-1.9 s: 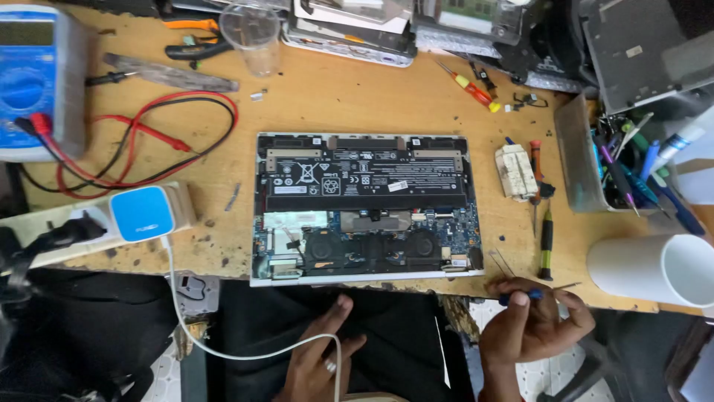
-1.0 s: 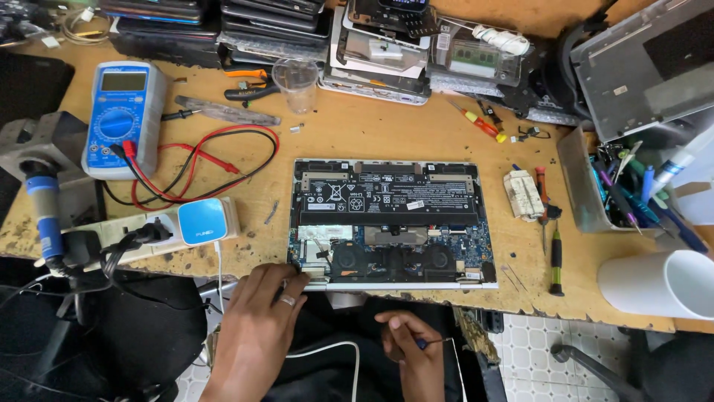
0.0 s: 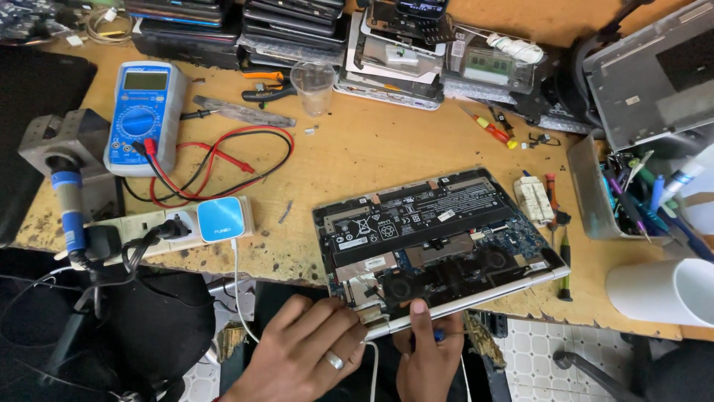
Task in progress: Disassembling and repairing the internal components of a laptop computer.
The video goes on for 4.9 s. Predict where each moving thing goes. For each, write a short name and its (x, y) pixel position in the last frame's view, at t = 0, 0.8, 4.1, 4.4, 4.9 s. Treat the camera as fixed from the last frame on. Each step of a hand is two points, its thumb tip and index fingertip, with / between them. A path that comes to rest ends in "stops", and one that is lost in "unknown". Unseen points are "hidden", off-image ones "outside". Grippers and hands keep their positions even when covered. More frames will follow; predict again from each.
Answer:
silver laptop with exposed internals: (430, 243) (458, 189) (383, 259) (389, 249) (391, 243)
small blue screwdriver: (442, 334) (516, 280) (479, 310) stops
left hand: (357, 341)/(356, 328) (441, 328)/(434, 317) (297, 300)/(303, 287) (307, 299)/(300, 288) (320, 305)/(300, 286)
right hand: (420, 302)/(422, 308) (488, 264)/(487, 241) (449, 291)/(441, 272) (453, 295)/(452, 276) (447, 297)/(443, 276)

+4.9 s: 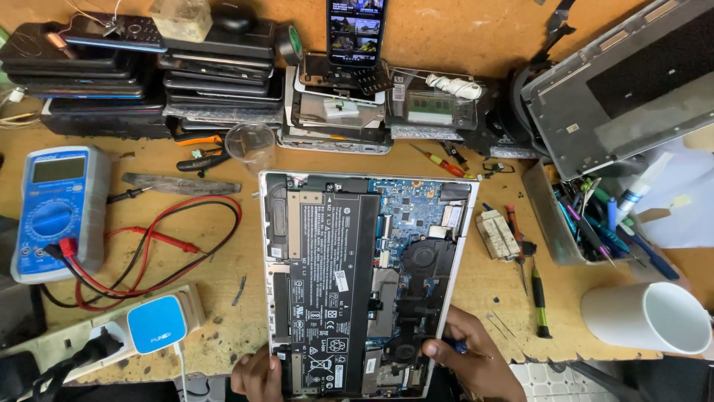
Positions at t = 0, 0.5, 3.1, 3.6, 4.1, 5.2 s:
silver laptop with exposed internals: (359, 290) (359, 289) (369, 357) (355, 311) (355, 296) (359, 305)
small blue screwdriver: (460, 347) (460, 347) (479, 383) (462, 353) (460, 348) (462, 347)
left hand: (294, 368)/(269, 352) (323, 379)/(271, 351) unknown
right hand: (425, 340)/(418, 315) (427, 340)/(422, 302) (450, 384)/(456, 358) (433, 361)/(437, 324) (427, 345)/(420, 326) (429, 347)/(422, 329)

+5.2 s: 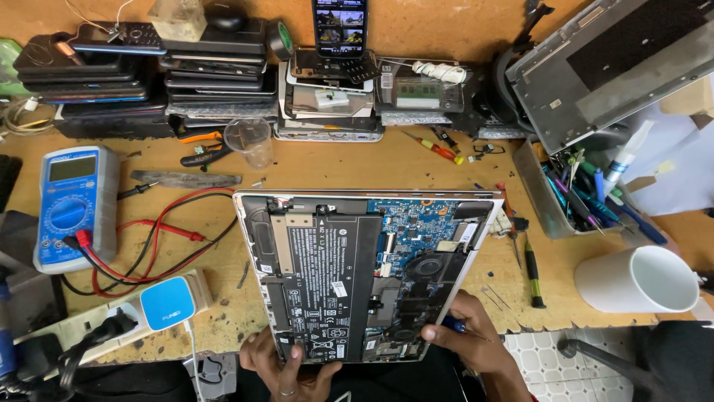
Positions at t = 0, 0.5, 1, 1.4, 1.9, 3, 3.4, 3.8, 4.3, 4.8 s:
silver laptop with exposed internals: (358, 290) (359, 288) (354, 291) (355, 288) (353, 288) (368, 285) (368, 279) (366, 276) (367, 272) (366, 270)
left hand: (337, 362)/(297, 341) (336, 364)/(295, 338) (335, 364)/(295, 339) (334, 364)/(296, 336) (336, 368)/(285, 358) (336, 368)/(304, 345) (338, 369)/(309, 341) (336, 369)/(308, 343) (338, 367)/(314, 336) (337, 369)/(312, 337)
right hand: (426, 328)/(420, 311) (428, 327)/(422, 303) (429, 331)/(427, 306) (428, 329)/(424, 310) (427, 330)/(425, 309) (432, 329)/(427, 308) (434, 330)/(440, 303) (432, 327)/(430, 307) (434, 328)/(438, 301) (429, 327)/(425, 314)

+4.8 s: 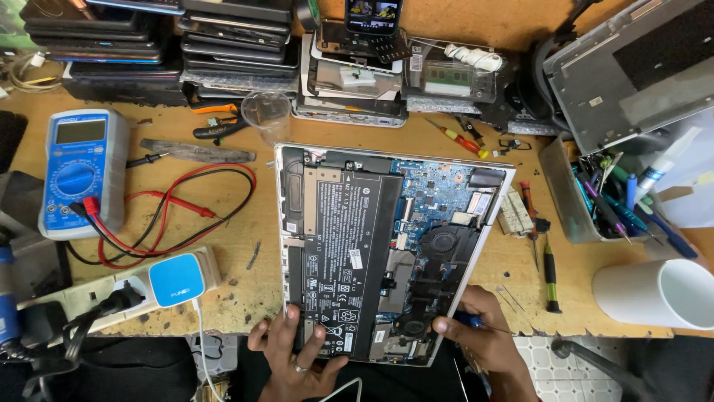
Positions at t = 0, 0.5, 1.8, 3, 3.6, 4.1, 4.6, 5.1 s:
silver laptop with exposed internals: (377, 260) (376, 261) (371, 262) (369, 251) (373, 247) (367, 250) stops
small blue screwdriver: (474, 322) (474, 322) (472, 322) (470, 317) (478, 313) (472, 308) (472, 310) (513, 295)
left hand: (342, 358)/(320, 324) (342, 358)/(321, 325) (342, 362)/(321, 327) (368, 370)/(326, 328) (372, 358)/(292, 309) (387, 352)/(304, 303) (391, 358)/(322, 306) (388, 354)/(323, 303)
right hand: (438, 321)/(434, 308) (436, 320)/(430, 310) (434, 322)/(431, 322) (430, 308)/(423, 285) (436, 304)/(432, 270) (433, 298)/(429, 269) (438, 294)/(446, 255) (485, 257)/(503, 229)

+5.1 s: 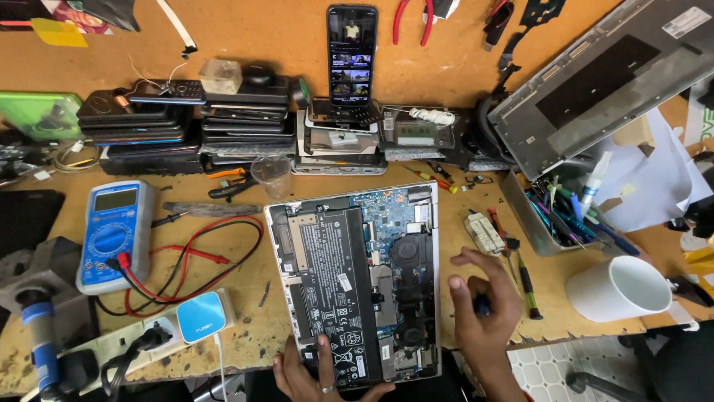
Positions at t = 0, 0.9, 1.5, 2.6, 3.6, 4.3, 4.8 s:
small blue screwdriver: (482, 306) (448, 226) (436, 222) (435, 218) (451, 229) (449, 240) (464, 236)
left hand: (387, 383)/(323, 335) (392, 382)/(333, 335) stops
right hand: (454, 276)/(466, 251) (453, 208)/(410, 197) (454, 205)/(409, 197) (454, 206)/(419, 197) (450, 200)/(413, 201) (440, 199)/(419, 188) (441, 194)/(441, 196)

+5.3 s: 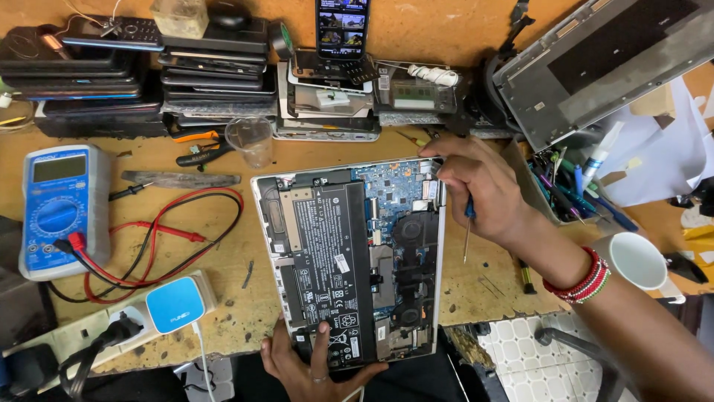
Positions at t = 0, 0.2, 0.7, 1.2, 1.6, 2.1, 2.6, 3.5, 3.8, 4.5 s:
silver laptop with exposed internals: (358, 267) (360, 266) (358, 271) (360, 266) (353, 266) (352, 265) (341, 264) (346, 254) stops
small blue screwdriver: (470, 214) (474, 210) (458, 202) (478, 212) (477, 278) (461, 295) (458, 291) stops
right hand: (447, 168)/(449, 171) (447, 166)/(453, 164) (419, 169)/(413, 158) (458, 169)/(457, 144) (460, 245)/(439, 243) (439, 271)/(419, 275) (436, 268)/(420, 282) (432, 265)/(412, 262) stops

